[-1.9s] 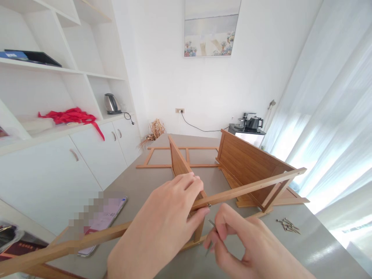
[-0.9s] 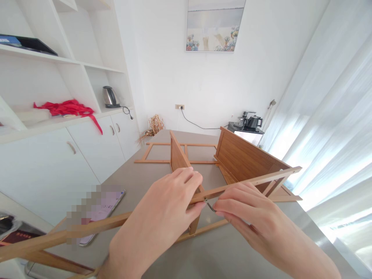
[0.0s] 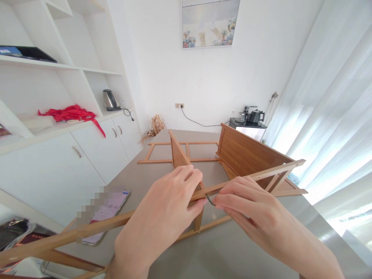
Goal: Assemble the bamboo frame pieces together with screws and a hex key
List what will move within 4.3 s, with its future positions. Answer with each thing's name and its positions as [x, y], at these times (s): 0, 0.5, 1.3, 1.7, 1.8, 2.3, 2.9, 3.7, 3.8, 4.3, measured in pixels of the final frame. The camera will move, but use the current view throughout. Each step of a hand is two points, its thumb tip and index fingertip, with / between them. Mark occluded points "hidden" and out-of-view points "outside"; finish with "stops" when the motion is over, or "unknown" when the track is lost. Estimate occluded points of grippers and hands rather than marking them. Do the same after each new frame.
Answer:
right hand: [227, 208]/[218, 213] [233, 209]/[219, 214] [227, 208]/[217, 213] [230, 206]/[222, 215] [230, 206]/[222, 215] [228, 206]/[220, 214] [227, 208]/[220, 215] [236, 211]/[213, 214] [234, 210]/[213, 213] [223, 209]/[217, 213]

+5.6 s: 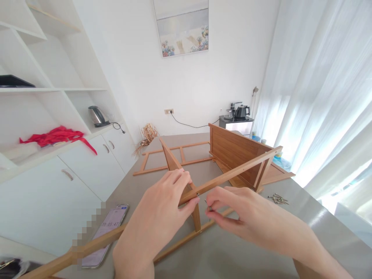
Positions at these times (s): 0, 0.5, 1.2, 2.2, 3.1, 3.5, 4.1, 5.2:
small metal hex key: [209, 207] [200, 201] [200, 200] [199, 200] [195, 198] [196, 199] [196, 198] [199, 201]
right hand: [216, 213]/[213, 216] [211, 205]/[208, 211] [216, 201]/[212, 211] [216, 204]/[208, 214] [216, 203]/[198, 204] [216, 204]/[203, 210] [218, 199]/[201, 208] [202, 205]/[213, 212]

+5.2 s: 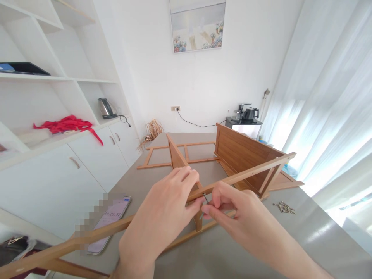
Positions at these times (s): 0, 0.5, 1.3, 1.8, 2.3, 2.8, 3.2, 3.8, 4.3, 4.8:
right hand: [210, 206]/[221, 214] [211, 210]/[220, 217] [221, 208]/[220, 218] [222, 204]/[218, 214] [226, 203]/[213, 209] [212, 205]/[216, 214] [215, 208]/[223, 217] [213, 208]/[223, 216] [210, 207]/[222, 216] [213, 211]/[222, 221]

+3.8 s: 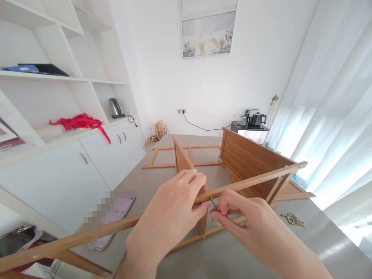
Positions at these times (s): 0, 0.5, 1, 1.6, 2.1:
small metal hex key: [214, 205] [212, 205] [212, 209] [222, 199] [217, 202]
right hand: [219, 212]/[230, 222] [217, 211]/[230, 222] [219, 215]/[230, 226] [231, 207]/[223, 205] [230, 210]/[221, 213]

